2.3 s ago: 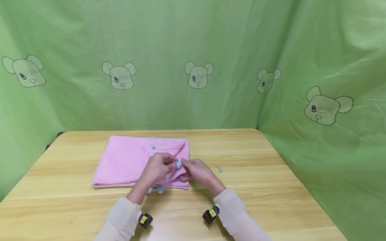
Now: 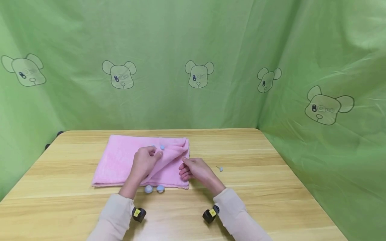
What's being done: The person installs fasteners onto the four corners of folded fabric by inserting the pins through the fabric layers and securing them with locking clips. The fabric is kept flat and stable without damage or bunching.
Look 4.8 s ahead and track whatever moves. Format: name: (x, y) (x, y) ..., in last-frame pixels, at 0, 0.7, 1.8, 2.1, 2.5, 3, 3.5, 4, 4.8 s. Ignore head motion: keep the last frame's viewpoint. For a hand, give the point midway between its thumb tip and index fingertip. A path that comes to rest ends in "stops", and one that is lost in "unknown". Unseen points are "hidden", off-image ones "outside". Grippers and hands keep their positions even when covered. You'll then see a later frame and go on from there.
left hand: (171, 153) (161, 149) (176, 156) (184, 174) (182, 179) (179, 172) (178, 167) (183, 170) (182, 168)
right hand: (190, 164) (190, 164) (190, 164) (190, 165) (190, 166) (187, 166) (190, 170) (190, 169) (198, 158)

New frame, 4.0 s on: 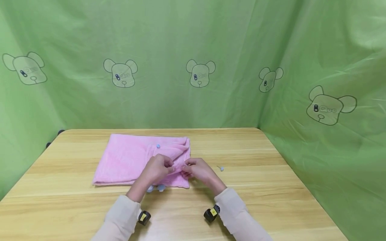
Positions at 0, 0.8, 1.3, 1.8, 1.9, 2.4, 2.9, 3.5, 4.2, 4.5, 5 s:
right hand: (191, 168) (199, 157) (206, 161) (207, 164) (209, 164) (210, 169) (209, 171) (205, 167) (191, 166) stops

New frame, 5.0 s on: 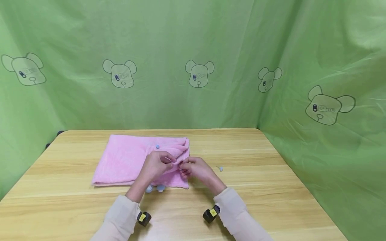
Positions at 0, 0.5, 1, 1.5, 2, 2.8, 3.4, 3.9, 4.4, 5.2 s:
round light blue locking clip: (160, 188) (160, 188) (160, 188) (160, 188) (160, 188) (160, 188) hidden hidden (166, 177) (175, 156)
left hand: (184, 164) (184, 165) (186, 167) (186, 168) (186, 169) (179, 172) (172, 188) (172, 188) (177, 180) (188, 155)

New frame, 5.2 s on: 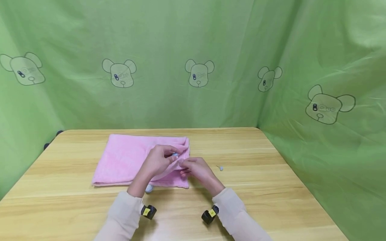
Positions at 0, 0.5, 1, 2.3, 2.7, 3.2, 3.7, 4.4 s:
round light blue locking clip: (175, 156) (175, 156) (178, 158) (181, 164) (181, 165) (179, 162) (177, 158) (170, 155)
left hand: (188, 154) (188, 155) (190, 157) (188, 161) (189, 162) (186, 169) (184, 163) (176, 156)

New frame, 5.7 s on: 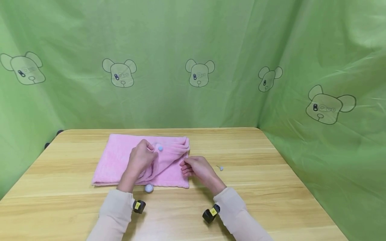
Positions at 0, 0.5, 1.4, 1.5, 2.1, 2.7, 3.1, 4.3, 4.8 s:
left hand: (164, 151) (187, 174) (181, 178) (182, 176) (179, 173) (183, 169) (181, 168) stops
right hand: (192, 162) (192, 161) (190, 163) (189, 164) (191, 170) (191, 166) (197, 161) (227, 169) (229, 168)

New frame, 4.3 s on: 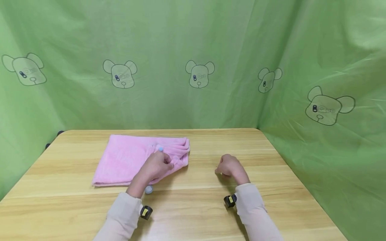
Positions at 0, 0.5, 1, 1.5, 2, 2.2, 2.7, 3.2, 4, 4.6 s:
left hand: (182, 167) (182, 166) (181, 164) (183, 162) (183, 164) (183, 165) (185, 166) (186, 167) (184, 166) (162, 180)
right hand: (227, 169) (229, 168) (212, 160) (195, 166) (189, 170) (188, 171) (188, 171) (185, 172) (189, 169) (190, 168)

